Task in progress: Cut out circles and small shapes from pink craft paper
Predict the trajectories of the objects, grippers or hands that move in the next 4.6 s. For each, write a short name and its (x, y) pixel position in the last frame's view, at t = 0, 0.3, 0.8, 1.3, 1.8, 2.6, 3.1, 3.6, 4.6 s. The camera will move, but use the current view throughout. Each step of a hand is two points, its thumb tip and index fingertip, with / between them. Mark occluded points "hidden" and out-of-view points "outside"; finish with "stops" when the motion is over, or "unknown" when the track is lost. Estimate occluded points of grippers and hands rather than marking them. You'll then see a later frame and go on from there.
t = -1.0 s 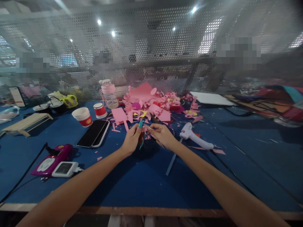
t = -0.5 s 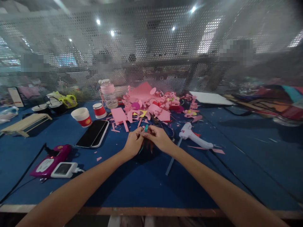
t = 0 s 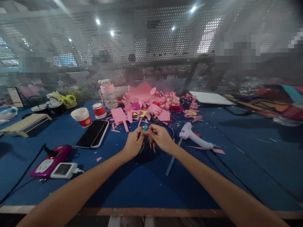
left hand: (145, 131)/(143, 137) (143, 128)/(141, 135) (143, 128)/(140, 136) (141, 127)/(142, 134) (146, 128)/(143, 135) (144, 127)/(142, 133) (142, 125)/(140, 132) (140, 124)/(141, 132) (143, 126)/(141, 136)
right hand: (143, 131)/(148, 134) (148, 126)/(149, 134) (146, 126)/(149, 134) (145, 127)/(146, 133) (145, 127)/(145, 135) (145, 127)/(148, 136) (146, 127)/(149, 137) (147, 126)/(151, 136) (145, 129)/(145, 128)

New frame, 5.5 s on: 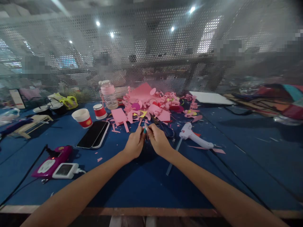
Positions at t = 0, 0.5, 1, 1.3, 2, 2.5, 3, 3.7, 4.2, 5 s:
left hand: (145, 132)/(145, 136) (144, 130)/(143, 135) (143, 131)/(143, 136) (142, 129)/(142, 136) (143, 127)/(142, 135) (142, 126)/(142, 132) (142, 127)/(140, 134) (143, 127)/(142, 135) (146, 130)/(146, 136) (141, 127)/(140, 135)

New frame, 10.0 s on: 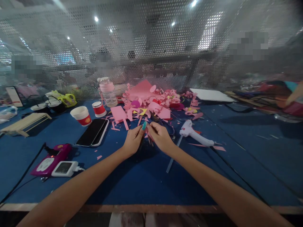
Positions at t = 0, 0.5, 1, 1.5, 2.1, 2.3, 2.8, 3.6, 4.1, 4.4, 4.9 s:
left hand: (145, 127)/(142, 136) (145, 127)/(144, 135) (143, 127)/(144, 135) (143, 128)/(141, 136) (143, 126)/(142, 131) (143, 125)/(141, 132) (141, 124)/(141, 131) (146, 128)/(145, 130) (143, 125)/(142, 132) stops

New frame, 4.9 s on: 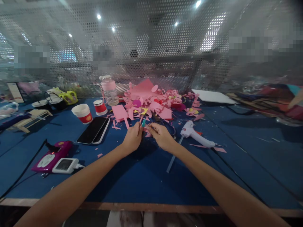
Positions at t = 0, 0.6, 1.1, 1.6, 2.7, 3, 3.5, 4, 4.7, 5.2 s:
left hand: (142, 126)/(142, 131) (145, 125)/(143, 131) (146, 126)/(143, 130) (147, 128)/(143, 131) (153, 137)/(149, 128) (152, 132)/(148, 136) (149, 127)/(148, 132) (147, 127)/(145, 133) (146, 127)/(143, 131) (144, 127)/(143, 132)
right hand: (146, 127)/(147, 133) (146, 129)/(146, 130) (147, 126)/(143, 129) (149, 127)/(150, 134) (150, 127)/(155, 134) (150, 129)/(156, 134) (151, 127)/(156, 134) (148, 128)/(151, 135) (145, 135)/(153, 136) (144, 138)/(150, 138)

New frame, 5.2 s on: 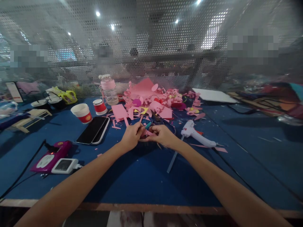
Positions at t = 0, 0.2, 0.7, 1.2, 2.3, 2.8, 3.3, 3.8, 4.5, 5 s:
right hand: (144, 139)/(151, 138) (145, 134)/(154, 137) (145, 132)/(149, 137) (145, 138)/(146, 141) (146, 135)/(146, 144) (148, 134)/(147, 140) (148, 134)/(148, 140) (148, 135)/(148, 141) (148, 137)/(147, 139) (148, 136)/(146, 140)

